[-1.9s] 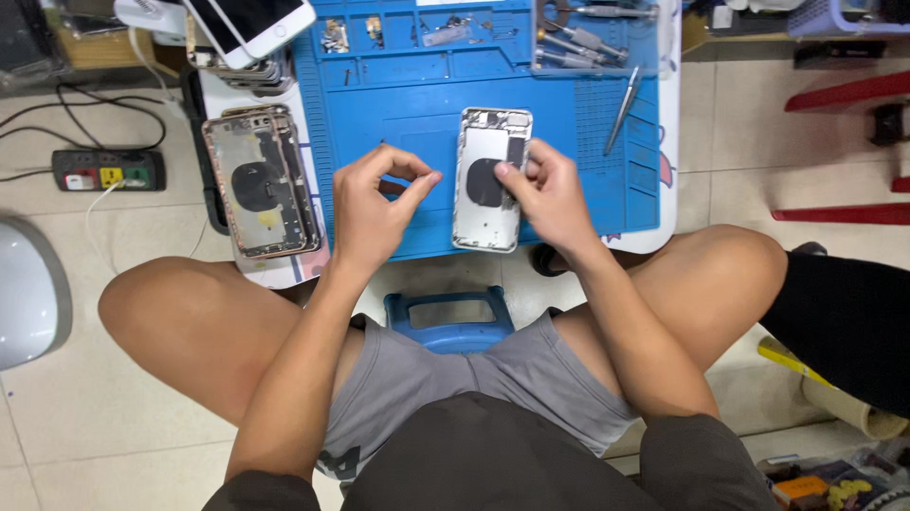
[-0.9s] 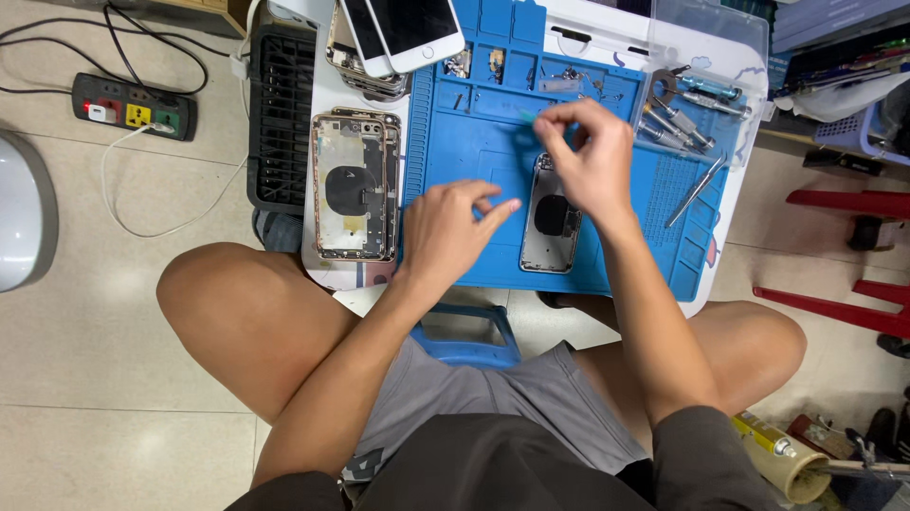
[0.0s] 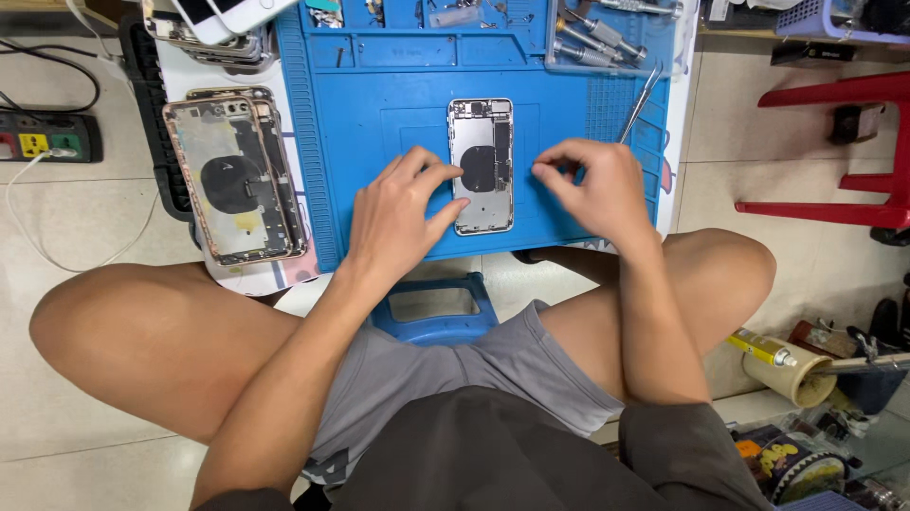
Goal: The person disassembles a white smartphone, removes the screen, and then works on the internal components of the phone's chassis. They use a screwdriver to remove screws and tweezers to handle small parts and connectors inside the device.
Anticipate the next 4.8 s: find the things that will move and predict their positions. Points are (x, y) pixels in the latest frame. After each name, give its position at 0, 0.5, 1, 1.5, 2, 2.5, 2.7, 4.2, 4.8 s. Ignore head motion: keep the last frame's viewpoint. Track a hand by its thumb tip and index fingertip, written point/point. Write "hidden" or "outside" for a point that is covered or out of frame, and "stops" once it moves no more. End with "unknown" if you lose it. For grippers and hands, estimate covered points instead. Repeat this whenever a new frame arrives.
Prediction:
silver precision screwdriver with cross-marked cap: (604, 34) (604, 34) (604, 34) (604, 34) (584, 25) (600, 105) (575, 127) (546, 122) (547, 126)
left hand: (458, 204)/(456, 178) (473, 210)/(473, 187) (601, 310)/(648, 316) (474, 194)/(469, 168) (487, 208)/(484, 171) (487, 209)/(484, 162) (487, 209)/(479, 160) (481, 212)/(474, 175) (476, 214)/(472, 170)
right hand: (543, 165)/(537, 161) (525, 193)/(523, 186) (493, 191)/(495, 193) (646, 81)/(641, 88) (600, 34)/(610, 29) (604, 96)/(603, 103) (561, 125)/(569, 123) (531, 124)/(529, 124) (529, 129)/(529, 124)

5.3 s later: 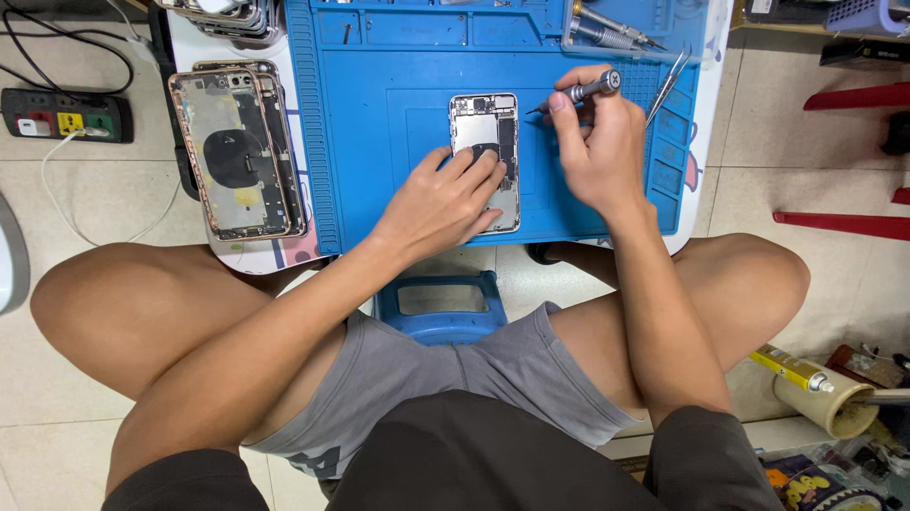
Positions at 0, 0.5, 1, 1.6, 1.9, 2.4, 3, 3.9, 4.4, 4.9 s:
silver precision screwdriver with cross-marked cap: (579, 94) (546, 66) (531, 75) (525, 78) (519, 79) (513, 71) (512, 70) (519, 75) (530, 75) (550, 63)
left hand: (498, 211)/(499, 165) (495, 205)/(495, 166) (495, 206)/(499, 163) (505, 184)/(492, 132) (503, 176)/(486, 118) (500, 178)/(488, 120) (499, 175)/(488, 119) (501, 171)/(491, 120) stops
right hand: (559, 94)/(560, 89) (529, 73)/(530, 72) (516, 82)/(516, 78) (506, 79)/(512, 81) (499, 81)/(519, 58) (511, 83)/(508, 62) (522, 71)/(511, 54) (528, 79)/(519, 49) (517, 92)/(524, 54) (535, 78)/(546, 42)

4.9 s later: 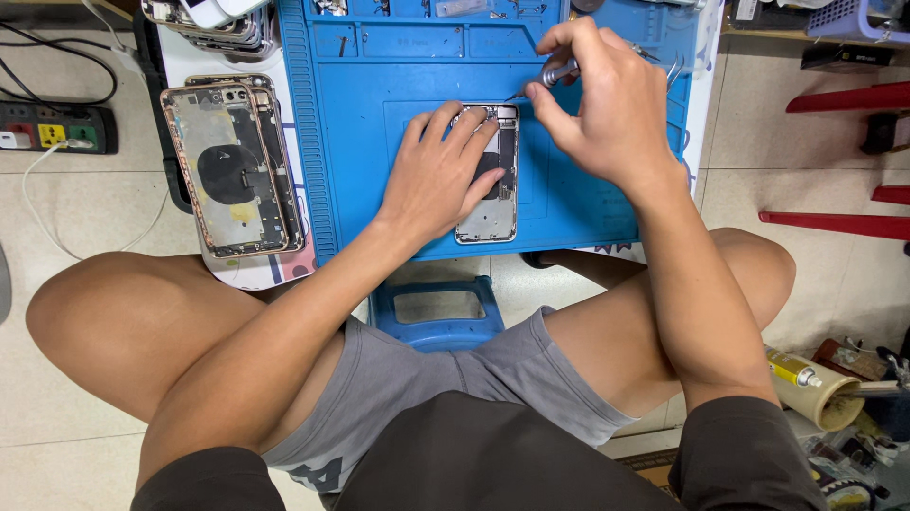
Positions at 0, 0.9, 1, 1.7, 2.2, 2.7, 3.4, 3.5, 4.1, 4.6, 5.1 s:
silver precision screwdriver with cross-marked cap: (555, 74) (666, 20) (665, 18) (633, 21) stops
curved metal tweezers: (655, 108) (655, 108) (655, 108) (655, 108) (655, 108) (657, 101) (621, 112) (624, 106) (533, 93) (521, 90) (520, 93)
left hand: (503, 173)/(492, 121) (485, 115)/(479, 117) (484, 114)/(477, 116) (483, 114)/(489, 106) (482, 119)/(489, 112) (480, 132)/(484, 123) (478, 131)/(482, 119) (480, 135)/(483, 122) (475, 124)/(484, 112) stops
right hand: (535, 87)/(547, 52) (653, 20)/(675, 26) (652, 16)/(671, 24) (632, 33)/(643, 16) (639, 108)/(675, 69) (622, 143)/(610, 131) (589, 125)/(588, 123) (591, 109)/(589, 116) (523, 96)/(520, 107) (513, 93)/(514, 101) (514, 95)/(516, 106)

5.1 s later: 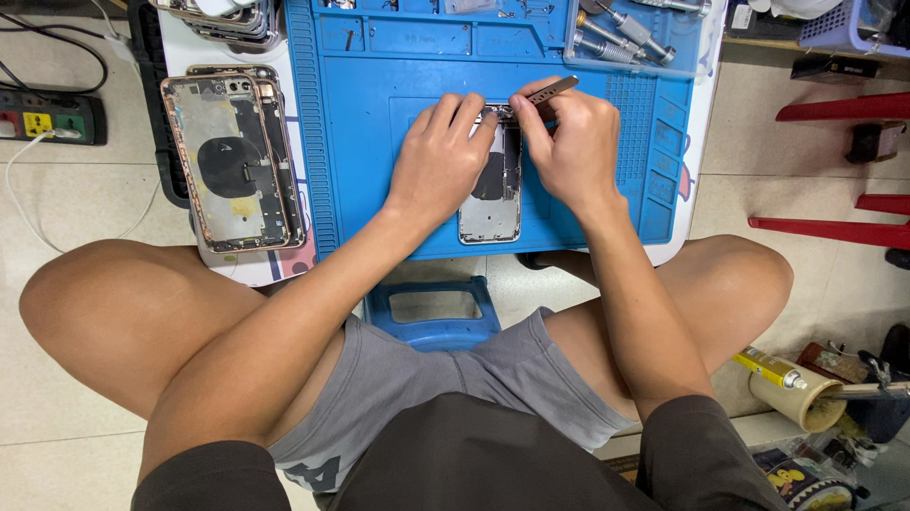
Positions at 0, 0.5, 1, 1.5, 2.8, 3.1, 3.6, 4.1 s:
curved metal tweezers: (540, 95) (537, 97) (530, 101) (535, 98) (552, 71) (550, 71) (548, 69) (585, 100)
right hand: (519, 98)/(521, 109) (517, 99)/(518, 107) (513, 101)/(515, 105) (518, 98)/(520, 107) (531, 65)/(523, 84) (528, 66)/(520, 83) (526, 62)/(516, 78) (567, 81)/(561, 63)

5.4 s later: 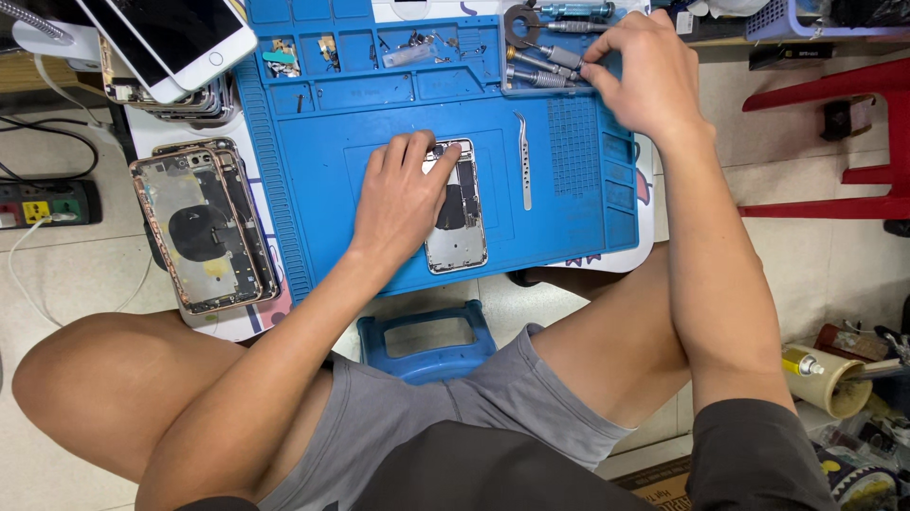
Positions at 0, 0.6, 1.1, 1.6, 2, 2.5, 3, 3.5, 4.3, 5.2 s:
thick silver screwdriver with plain cap: (577, 26) (604, 38) (602, 69) (524, 117) (516, 121) (509, 124) (508, 125) (500, 137) (497, 127) (500, 134)
right hand: (585, 65)/(591, 58) (599, 38)/(619, 14) (601, 57)/(611, 82) (511, 131)/(518, 117) (499, 130)/(508, 121) (490, 136)/(495, 130) (489, 136)/(494, 130) (480, 137)/(486, 139) (497, 125)/(490, 102) (499, 129)/(493, 117)

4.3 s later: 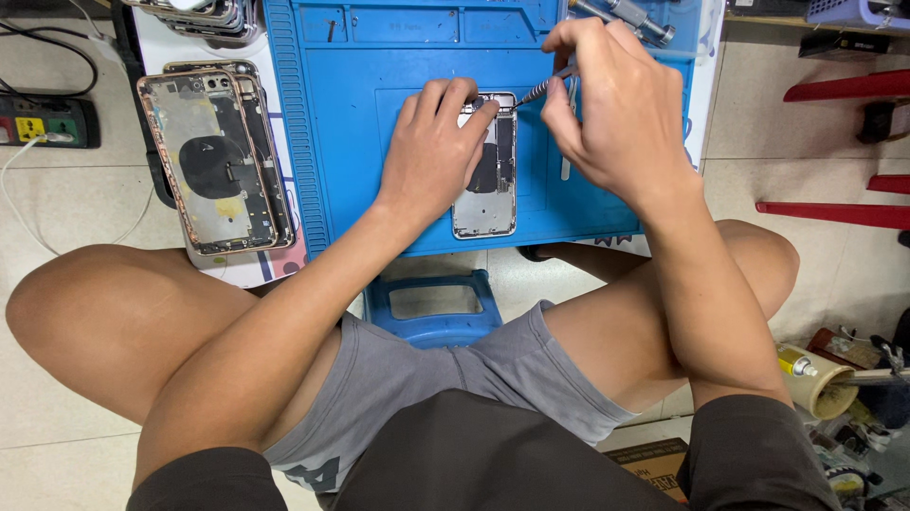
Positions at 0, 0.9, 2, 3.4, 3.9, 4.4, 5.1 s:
curved metal tweezers: (567, 131) (567, 131) (567, 131) (567, 131) (567, 131) (567, 131) (594, 139)
thick silver screwdriver with plain cap: (557, 80) (561, 89) (564, 91) outside outside outside (660, 1)
left hand: (471, 130)/(491, 102) (474, 130)/(491, 103) (473, 131)/(491, 103) (457, 73)/(458, 63) (467, 70)/(476, 41) (487, 76)/(480, 24) (483, 73)/(481, 30)
right hand: (558, 77)/(555, 48) (560, 81)/(557, 66) (564, 79)/(559, 67) outside outside (664, 3)/outside (587, 104)/(585, 100)

